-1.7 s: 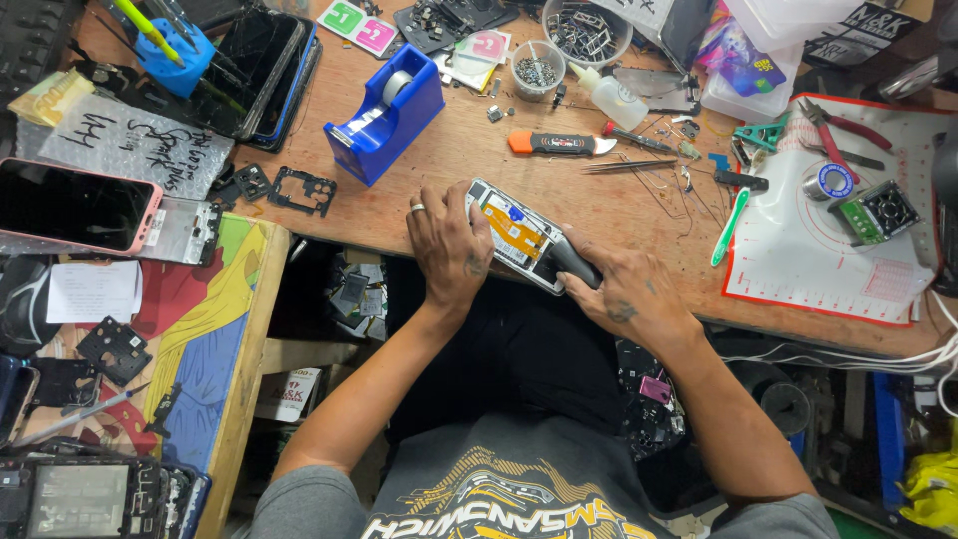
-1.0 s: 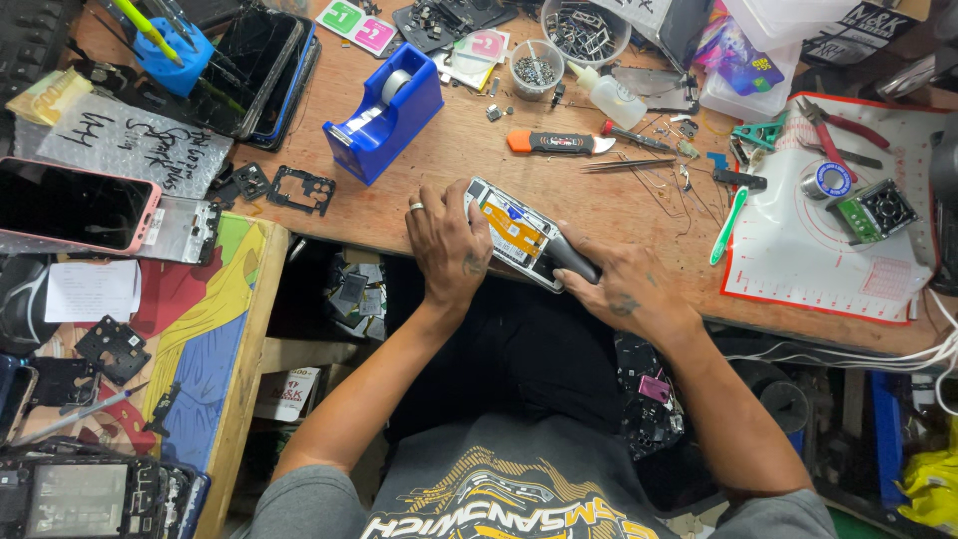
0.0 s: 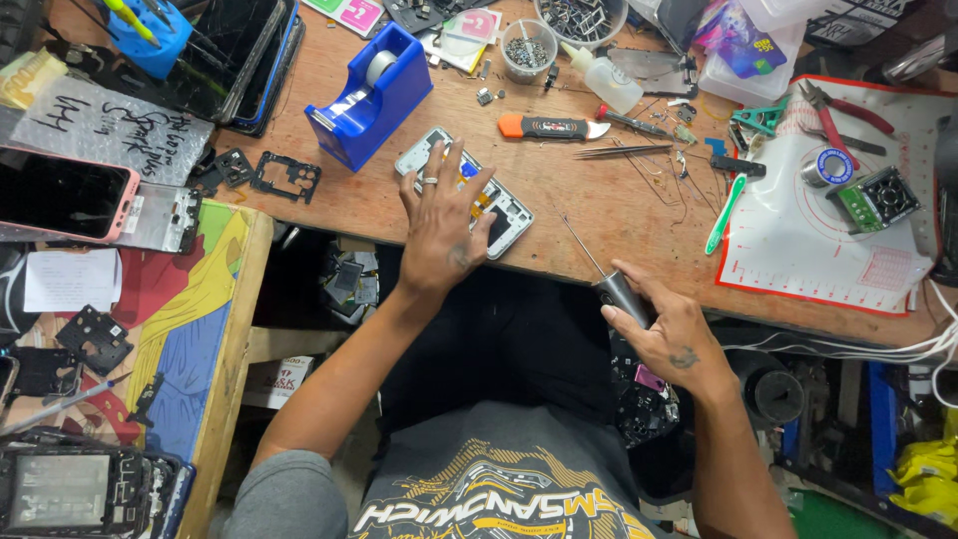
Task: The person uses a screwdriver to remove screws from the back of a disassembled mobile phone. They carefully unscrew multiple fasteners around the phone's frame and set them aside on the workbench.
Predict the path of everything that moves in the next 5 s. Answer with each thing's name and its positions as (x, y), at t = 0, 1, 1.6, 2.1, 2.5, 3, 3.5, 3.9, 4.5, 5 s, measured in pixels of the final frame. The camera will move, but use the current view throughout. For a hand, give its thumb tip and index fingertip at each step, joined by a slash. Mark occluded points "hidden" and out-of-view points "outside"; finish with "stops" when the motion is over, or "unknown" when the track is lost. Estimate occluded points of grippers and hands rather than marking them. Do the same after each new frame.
white disassembled phone frame: (465, 192) (466, 189) (480, 193) (490, 200) stops
dark gray electric screwdriver: (614, 287) (594, 297) (585, 282) (558, 256) (559, 256) (562, 257) (567, 261) (573, 262) (580, 266) (587, 270)
left hand: (501, 220)/(489, 169) (511, 253)/(496, 184) (477, 187)/(460, 144) (487, 195)/(461, 155) (491, 196)/(467, 157) stops
right hand: (608, 310)/(622, 262) (590, 324)/(595, 264) (576, 307)/(591, 249) (551, 279)/(568, 222) (552, 278)/(571, 221) (553, 279)/(576, 219) (559, 280)/(582, 222) (563, 282)/(585, 223) (572, 286)/(593, 231) (578, 292)/(595, 235)

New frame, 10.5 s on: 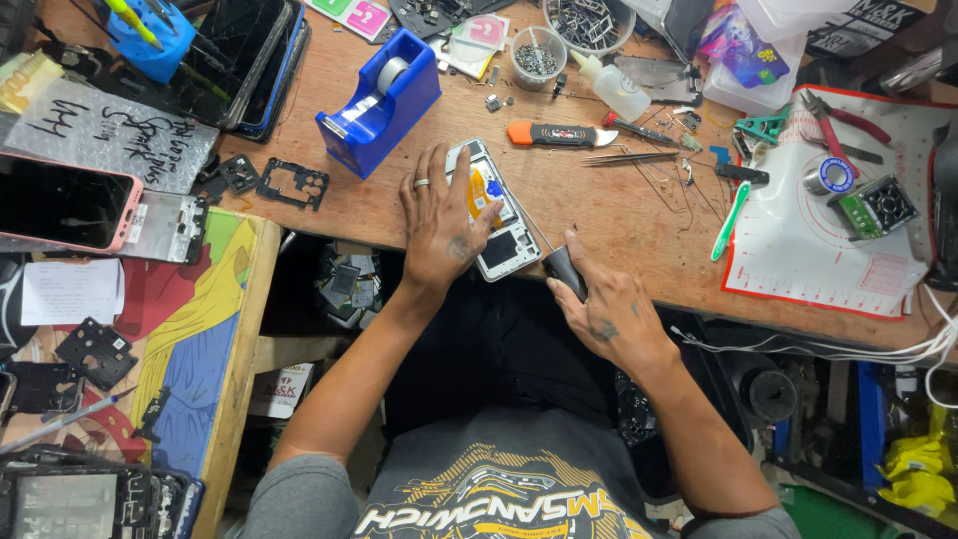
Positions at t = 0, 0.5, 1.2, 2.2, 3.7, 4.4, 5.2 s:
dark gray electric screwdriver: (560, 265) (562, 254) (558, 250) (545, 238) (555, 241) (560, 259) (561, 259)
right hand: (552, 286)/(574, 230) (553, 275)/(571, 220) (549, 270)/(566, 213) (538, 260)/(566, 209) (546, 260)/(572, 209) (551, 280)/(577, 226) (550, 278)/(581, 226)

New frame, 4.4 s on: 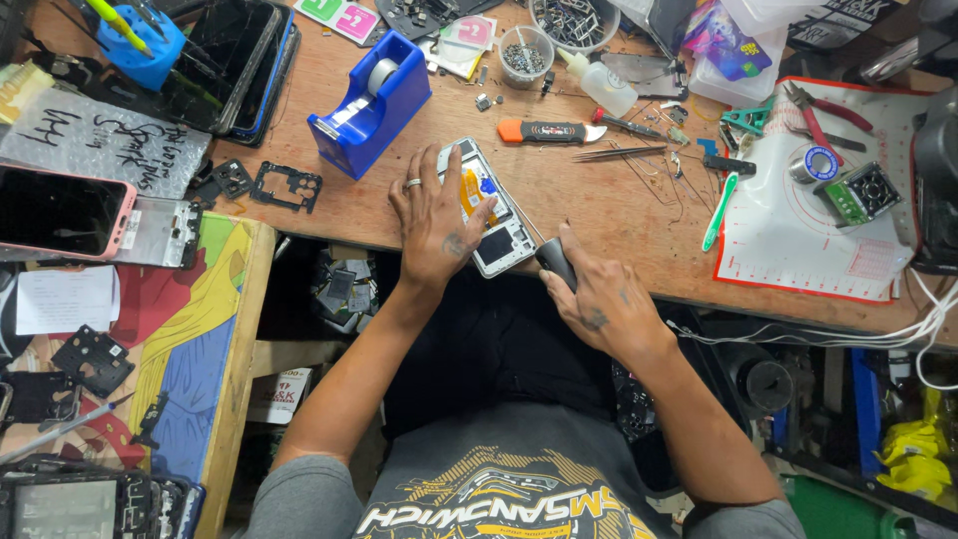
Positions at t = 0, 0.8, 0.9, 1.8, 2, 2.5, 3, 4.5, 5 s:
dark gray electric screwdriver: (552, 256) (553, 256) (548, 249) (598, 258) (602, 264) (613, 278) (548, 251) (547, 245) (540, 239)
left hand: (495, 202)/(453, 148) (498, 200)/(454, 144) (496, 201)/(454, 146) (510, 185)/(515, 175) (512, 185)/(521, 174) (483, 119)/(467, 136) (464, 192)/(452, 151) (458, 166)/(446, 142) (457, 172)/(447, 145)
right hand: (544, 277)/(569, 223) (543, 276)/(572, 223) (540, 270)/(567, 219) (592, 291)/(595, 229) (590, 305)/(606, 227) (598, 313)/(626, 240) (540, 276)/(555, 215) (544, 266)/(551, 213) (537, 262)/(549, 206)

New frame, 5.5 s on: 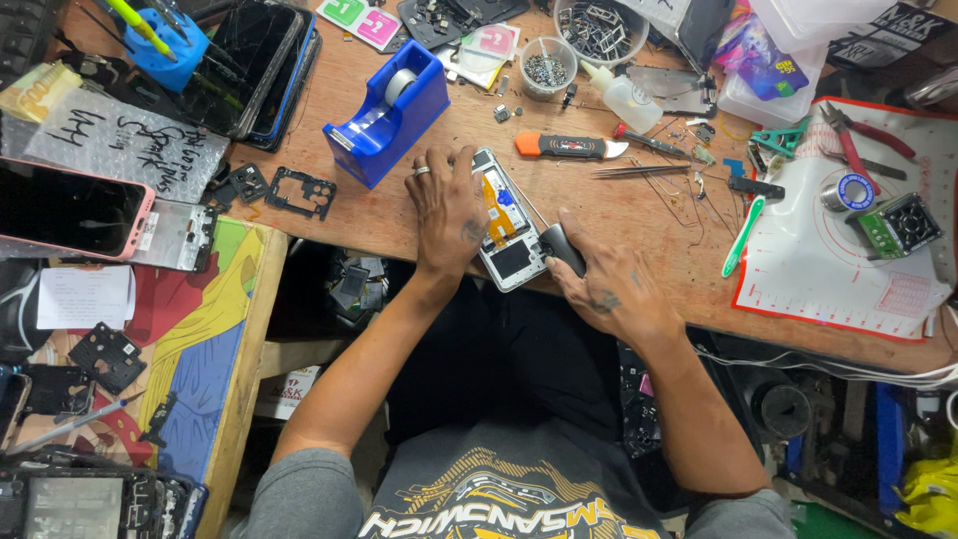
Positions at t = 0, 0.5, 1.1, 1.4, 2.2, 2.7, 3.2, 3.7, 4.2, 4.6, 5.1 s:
dark gray electric screwdriver: (555, 241) (553, 234) (554, 236) (553, 234) (555, 241) (558, 246) (555, 234) (606, 280) (636, 299) (636, 293) (575, 308)
left hand: (478, 177)/(469, 150) (479, 177)/(470, 149) (479, 178)/(472, 150) (481, 177)/(472, 149) (479, 177)/(471, 147) (482, 178)/(473, 147) (481, 176)/(473, 145) (519, 210)/(522, 206) (515, 223)/(523, 214) (502, 208)/(495, 200) (503, 219)/(499, 180)
right hand: (548, 263)/(567, 209) (544, 254)/(564, 200) (546, 257)/(564, 203) (546, 254)/(566, 198) (548, 264)/(571, 208) (551, 268)/(574, 214) (546, 254)/(563, 198) (603, 313)/(599, 242) (649, 348)/(629, 271) (628, 333)/(639, 261) (567, 329)/(584, 272)

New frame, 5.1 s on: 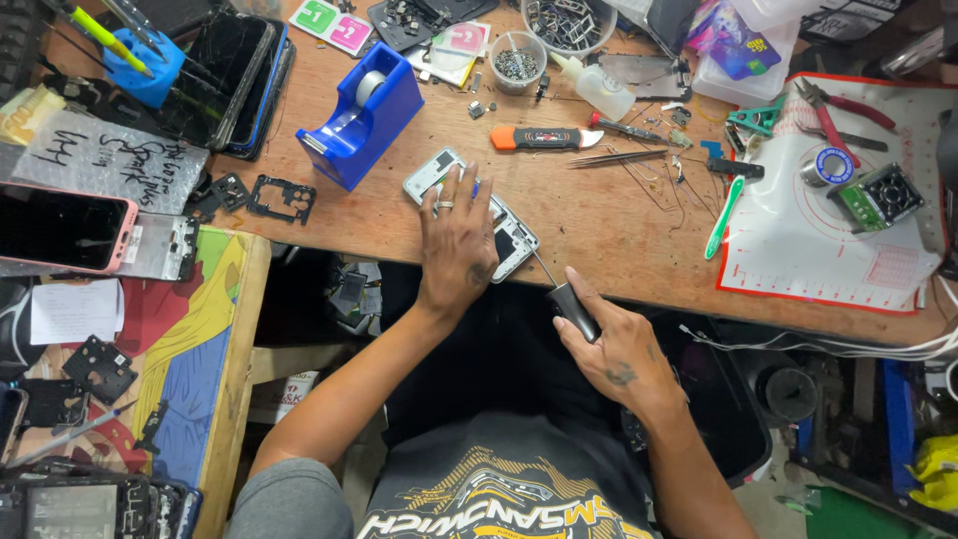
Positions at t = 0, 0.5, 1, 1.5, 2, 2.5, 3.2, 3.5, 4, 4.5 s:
dark gray electric screwdriver: (566, 301) (569, 292) (571, 290) (579, 292) (583, 295) (587, 301) (586, 303) (580, 295) (584, 296) (594, 303)
right hand: (559, 322)/(573, 265) (557, 316)/(572, 255) (560, 313)/(579, 252) (569, 315)/(585, 254) (574, 319)/(592, 259) (577, 324)/(594, 266) (579, 330)/(589, 268) (571, 320)/(581, 260) (577, 322)/(591, 261) (586, 328)/(603, 269)

